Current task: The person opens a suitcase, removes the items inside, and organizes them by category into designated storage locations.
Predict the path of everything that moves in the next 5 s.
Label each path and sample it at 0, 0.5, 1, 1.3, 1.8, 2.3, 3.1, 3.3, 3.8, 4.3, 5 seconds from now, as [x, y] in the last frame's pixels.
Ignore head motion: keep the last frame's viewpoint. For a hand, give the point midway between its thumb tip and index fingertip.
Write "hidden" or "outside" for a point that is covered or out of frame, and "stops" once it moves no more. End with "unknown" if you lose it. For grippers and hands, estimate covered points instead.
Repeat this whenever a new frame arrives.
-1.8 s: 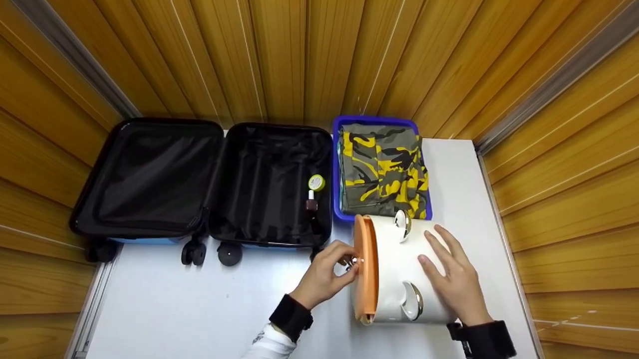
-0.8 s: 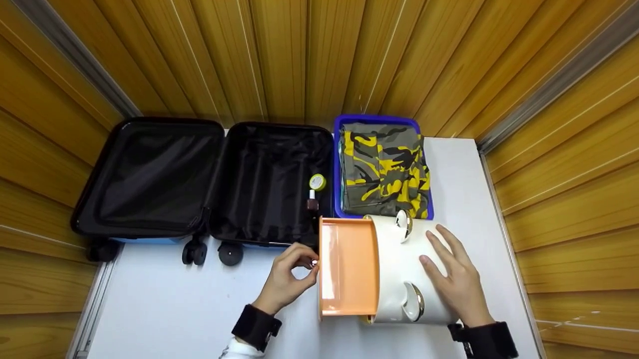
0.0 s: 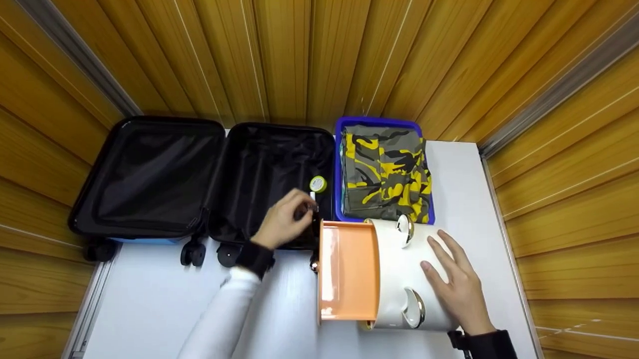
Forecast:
black lipstick tube: hidden hidden hidden hidden [340, 208] [361, 278] [349, 277] [344, 277] [330, 276] stops
left hand: [318, 213] [321, 218] [321, 219] [321, 206] [350, 217] [363, 280] [356, 272] [360, 272] [322, 231] [317, 269] [337, 270]

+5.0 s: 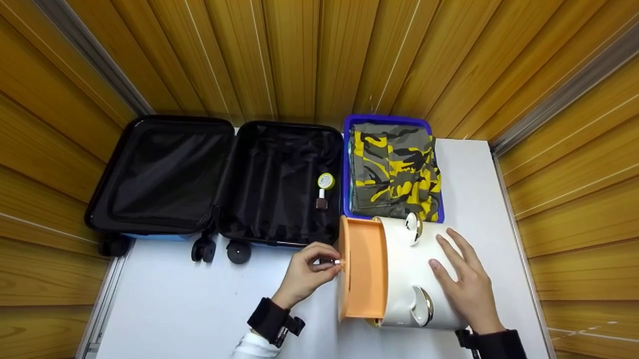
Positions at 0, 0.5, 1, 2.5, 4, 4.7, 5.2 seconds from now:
orange drawer: [362, 268] [375, 271] [381, 272] [392, 272] stops
left hand: [345, 267] [373, 269] [384, 269] [369, 273] [335, 226] [335, 206] [331, 211]

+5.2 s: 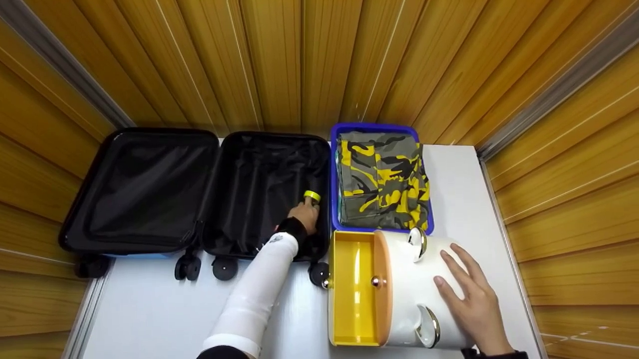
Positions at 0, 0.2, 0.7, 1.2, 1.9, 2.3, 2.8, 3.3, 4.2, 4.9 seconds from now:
dark red nail polish bottle with white cap: hidden hidden hidden [315, 194] hidden hidden hidden hidden [356, 275] [356, 275]
left hand: [320, 221] [324, 223] [324, 209] [328, 195] [369, 262] [369, 271] [368, 276] [367, 274] [335, 279] [349, 285]

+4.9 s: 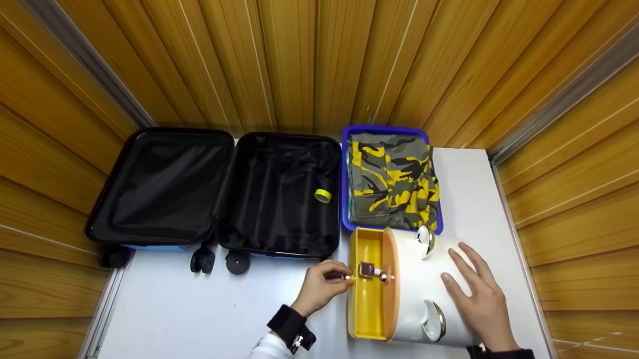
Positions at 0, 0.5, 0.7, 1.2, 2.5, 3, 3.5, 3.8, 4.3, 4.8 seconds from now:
white mini drawer cabinet with ears: [430, 285] [430, 285] [430, 285] [430, 285] [433, 285] [438, 286] [436, 286] [437, 286] [447, 289] [449, 288]
yellow drawer: [367, 283] [375, 284] [378, 284] [392, 280] stops
left hand: [358, 282] [379, 283] [383, 284] [383, 274] [377, 286] [382, 279] [368, 283] [356, 287] [351, 285] [347, 277]
right hand: [452, 265] [453, 266] [453, 267] [453, 267] [457, 265] [465, 266] [462, 266] [463, 266] [474, 270] [475, 271]

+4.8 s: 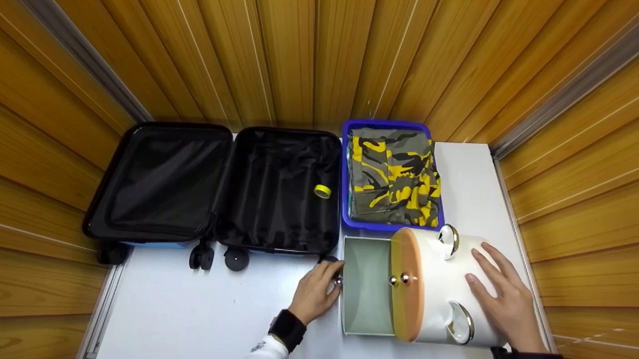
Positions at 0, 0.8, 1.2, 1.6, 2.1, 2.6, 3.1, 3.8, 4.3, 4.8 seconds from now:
small round yellow jar: [323, 191] [323, 191] [326, 192] [329, 194] [335, 182] [364, 232] [373, 274] stops
left hand: [347, 274] [334, 194] [333, 196] [331, 197] [340, 180] [369, 231] [379, 273] [373, 273] [374, 253] [343, 277]

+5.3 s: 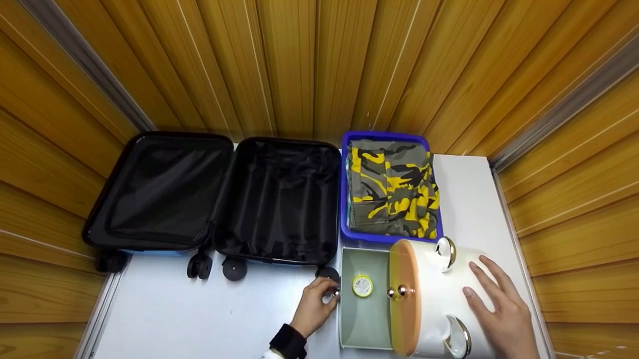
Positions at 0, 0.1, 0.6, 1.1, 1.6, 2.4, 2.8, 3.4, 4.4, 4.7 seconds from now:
white mini drawer cabinet with ears: [447, 298] [447, 298] [447, 298] [447, 298] [447, 298] [447, 298] [447, 298] [448, 299] [501, 261] [507, 239]
grey-green drawer: [364, 298] [365, 298] [370, 298] [378, 299] [384, 299] stops
left hand: [344, 295] [344, 296] [353, 299] [370, 299] [382, 299] [391, 298] [368, 293] [335, 270] [327, 260] [327, 258]
right hand: [474, 280] [474, 280] [476, 280] [475, 281] [474, 281] [473, 280] [485, 289] [415, 293] [502, 282] [508, 253]

